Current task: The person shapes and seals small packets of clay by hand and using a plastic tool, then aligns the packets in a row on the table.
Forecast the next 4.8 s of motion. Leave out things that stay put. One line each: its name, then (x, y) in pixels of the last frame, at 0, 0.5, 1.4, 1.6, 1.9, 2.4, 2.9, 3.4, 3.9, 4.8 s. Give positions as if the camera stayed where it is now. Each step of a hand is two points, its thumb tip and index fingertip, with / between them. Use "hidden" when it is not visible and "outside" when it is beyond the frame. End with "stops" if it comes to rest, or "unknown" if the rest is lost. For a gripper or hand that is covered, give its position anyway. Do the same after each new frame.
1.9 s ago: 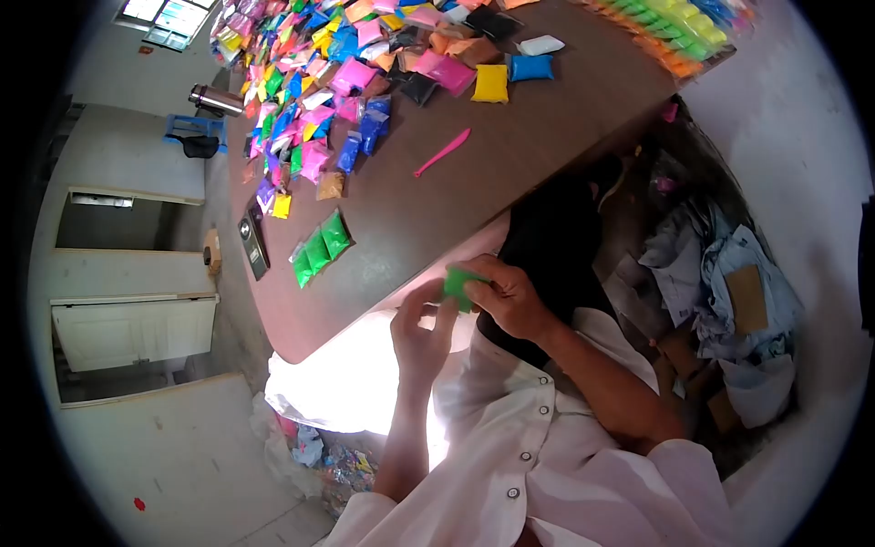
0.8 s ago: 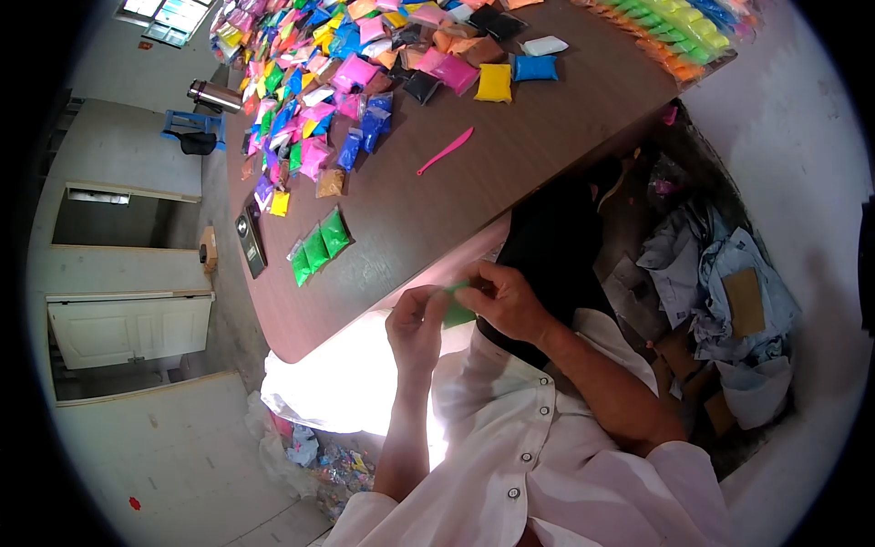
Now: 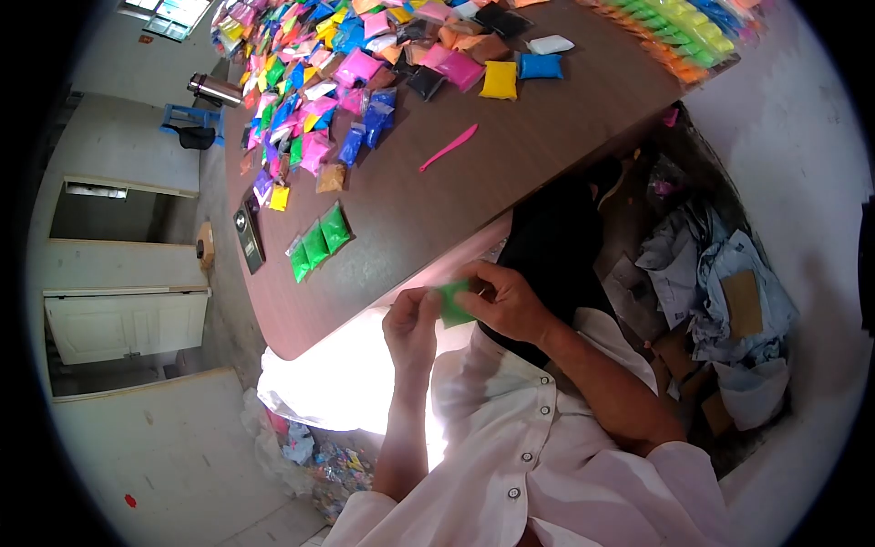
green clay packet: (454, 302) (448, 298) (455, 286) (455, 293) (448, 297) (393, 268) (388, 232) (395, 231) (414, 229) (448, 219)
pink plastic clay tool: (450, 146) (450, 146) (450, 146) (450, 146) (450, 146) (450, 146) (450, 146) (450, 146) (450, 146) (407, 252)
left hand: (434, 296)/(437, 293) (438, 298)/(441, 292) (452, 306)/(451, 292) (449, 304)/(448, 291) (440, 305)/(440, 296) (359, 292)/(357, 285) (301, 287)/(299, 285) (305, 291)/(302, 290) (396, 193)/(393, 181) (415, 282)/(404, 265)
right hand: (462, 296)/(456, 283) (460, 301)/(452, 280) (465, 292)/(457, 271) (464, 291)/(458, 273) (452, 292)/(447, 279) (398, 265)/(393, 254) (402, 239)/(391, 209) (407, 265)/(387, 229) (431, 268)/(416, 238) (469, 250)/(454, 226)

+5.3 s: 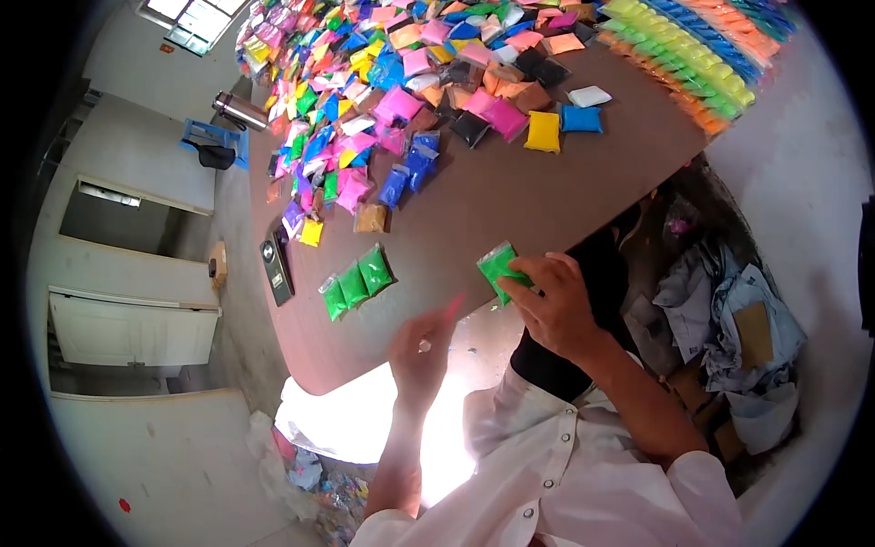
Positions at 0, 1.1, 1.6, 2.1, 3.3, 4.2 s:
pink plastic clay tool: (451, 310) (482, 258) (497, 245) (480, 257) (501, 251) (479, 260)
left hand: (444, 323)/(441, 316) (471, 265)/(470, 264) (492, 253)/(489, 251) (467, 262)/(466, 259) (488, 255)/(486, 256) (470, 267)/(468, 270)

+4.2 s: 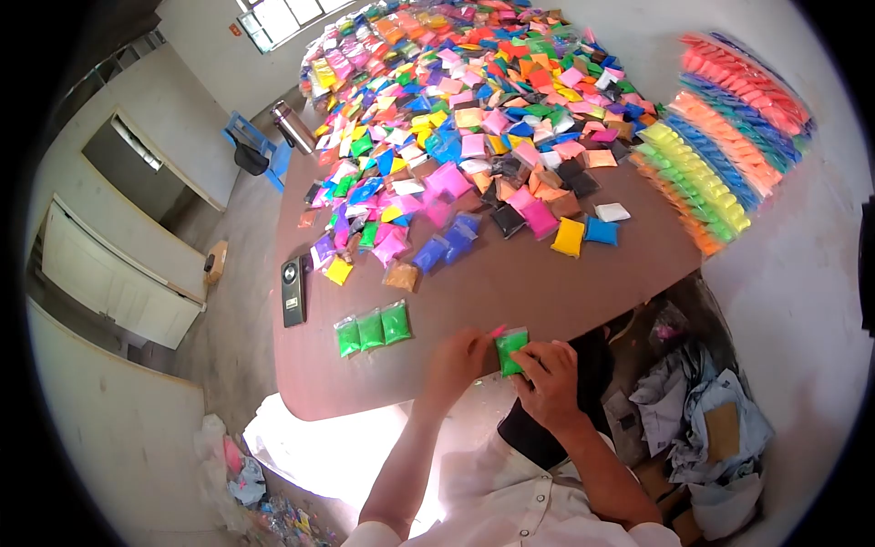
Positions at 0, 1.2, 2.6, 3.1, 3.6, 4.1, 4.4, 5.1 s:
green clay packet: (513, 351) (511, 349) (503, 348) (500, 345) (500, 352) (499, 351) (485, 338) (425, 309)
pink plastic clay tool: (494, 335) (505, 353) (485, 368) (491, 354) (485, 354) (355, 360) (310, 357) (309, 358)
left hand: (488, 339)/(485, 341) (490, 356)/(488, 357) (479, 371)/(477, 373) (481, 360)/(478, 363) (476, 361)/(472, 364) (351, 370)/(354, 376) (308, 364)/(315, 374) (305, 366)/(308, 372)
right hand: (518, 374)/(517, 358) (511, 374)/(525, 346) (510, 374)/(521, 347) (508, 374)/(520, 346) (511, 374)/(521, 352) (498, 375)/(509, 352) (486, 362)/(484, 338) (435, 324)/(419, 309)

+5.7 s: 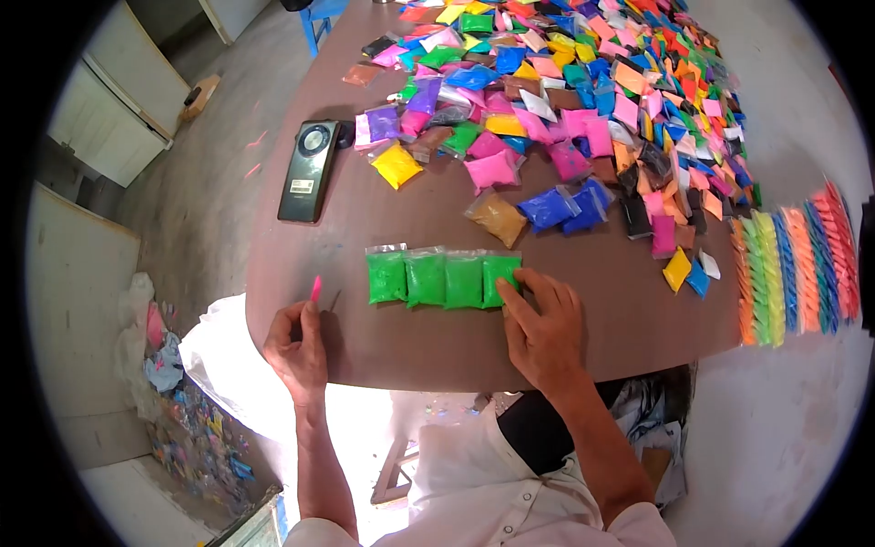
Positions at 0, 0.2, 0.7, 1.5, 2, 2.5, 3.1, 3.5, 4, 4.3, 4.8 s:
green clay packet: (502, 279) (495, 279) (465, 276) stops
pink plastic clay tool: (316, 291) (315, 292) (313, 290) (315, 292) (312, 291) (310, 293) (310, 294) (554, 369) (692, 404) (694, 423) (690, 435)
green clay packet: (461, 139) (461, 139) (461, 139) (461, 139) (456, 144) (544, 138) (614, 313) (633, 358) (679, 422) (678, 438) (670, 442)
left hand: (308, 304)/(309, 306) (308, 304)/(309, 307) (305, 305)/(306, 310) (306, 307)/(307, 310) (304, 309)/(304, 311) (302, 309)/(305, 312) (303, 305)/(304, 312) (536, 378)/(531, 384) (684, 410)/(683, 412) (685, 428)/(685, 429) (686, 433)/(683, 433)
right hand: (519, 313)/(504, 286) (512, 313)/(497, 286) (482, 312)/(466, 285) (494, 274)/(492, 257) (458, 151)/(463, 137) (569, 141)/(562, 146) (645, 329)/(629, 324) (648, 382)/(641, 376) (684, 441)/(678, 441) (683, 456)/(681, 455) (679, 458)/(676, 457)

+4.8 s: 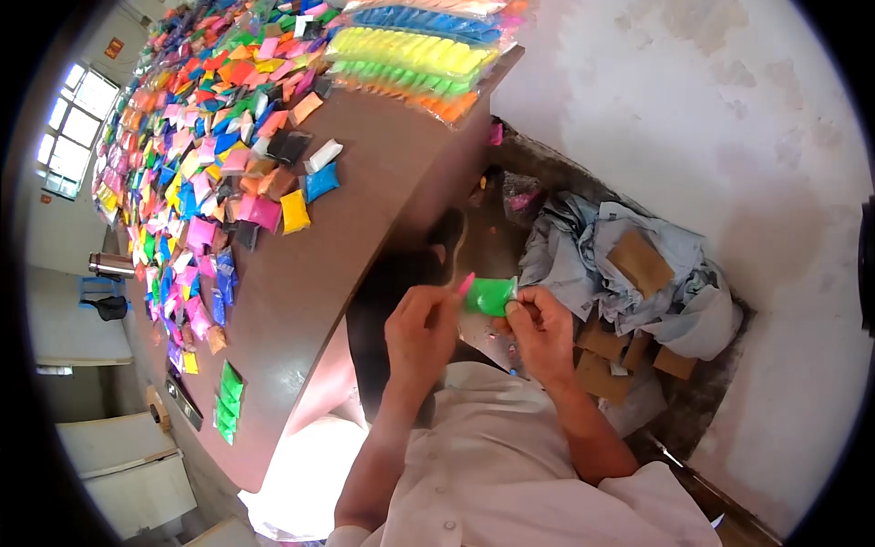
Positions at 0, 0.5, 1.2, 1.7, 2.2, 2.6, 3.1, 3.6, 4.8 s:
pink plastic clay tool: (466, 284) (441, 303) (462, 318) (470, 320) (453, 316) (460, 327) (467, 331) (458, 325) hidden
green clay packet: (491, 297) (455, 312) (461, 311) (473, 315) (471, 321) stops
left hand: (450, 294)/(447, 297) (434, 317)/(437, 320) (451, 327)/(447, 331) (461, 335)/(461, 331) (445, 329)/(448, 325) (449, 340)/(453, 338) (462, 340)/(463, 331) (451, 336)/(449, 338) (447, 339)/(447, 341)
right hand: (511, 304)/(510, 306) (476, 325)/(463, 303) (483, 314)/(463, 298) (498, 310)/(478, 300) (479, 331)/(473, 313) (482, 332)/(478, 332) (487, 333)/(481, 321) stops

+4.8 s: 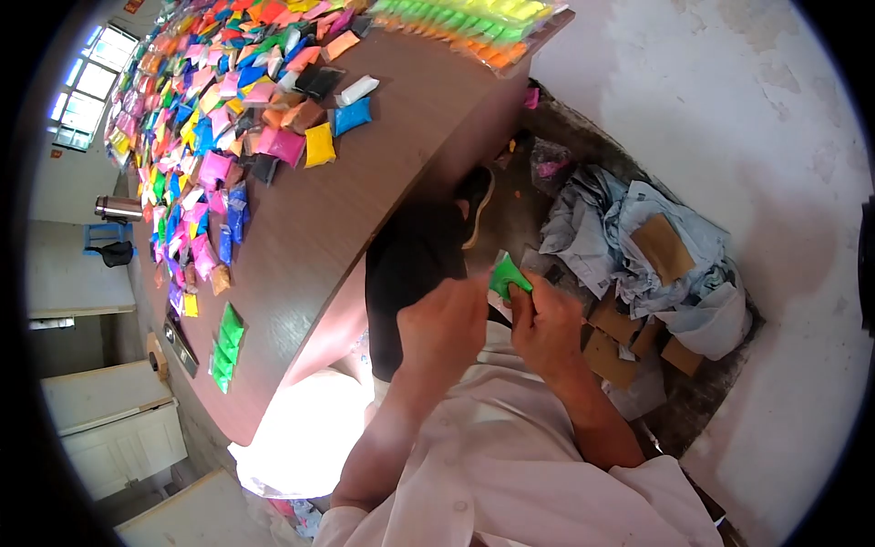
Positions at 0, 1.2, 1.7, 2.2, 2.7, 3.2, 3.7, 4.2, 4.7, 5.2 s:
pink plastic clay tool: hidden (468, 267) (478, 272) (455, 281) (438, 288) (426, 290) (393, 315) (254, 367) (232, 405) (217, 435)
green clay packet: (509, 278) (516, 279) (503, 286) (484, 302) (460, 312) (451, 317) (413, 337) (362, 347) (382, 344) (359, 365)
left hand: (478, 289)/(478, 291) (461, 275)/(459, 278) (479, 286)/(480, 283) (452, 288)/(454, 303) (436, 294)/(437, 309) (424, 296)/(424, 315) (386, 325)/(390, 336) (253, 373)/(264, 379) (222, 408)/(218, 407) (255, 390)/(252, 385)
right hand: (517, 287)/(517, 274) (529, 292)/(516, 269) (502, 302)/(492, 279) (510, 305)/(484, 289) (480, 315)/(474, 307) (470, 326)/(460, 310) (406, 352)/(407, 331) (358, 335)/(354, 335) (380, 332)/(375, 330) (356, 360)/(351, 349)

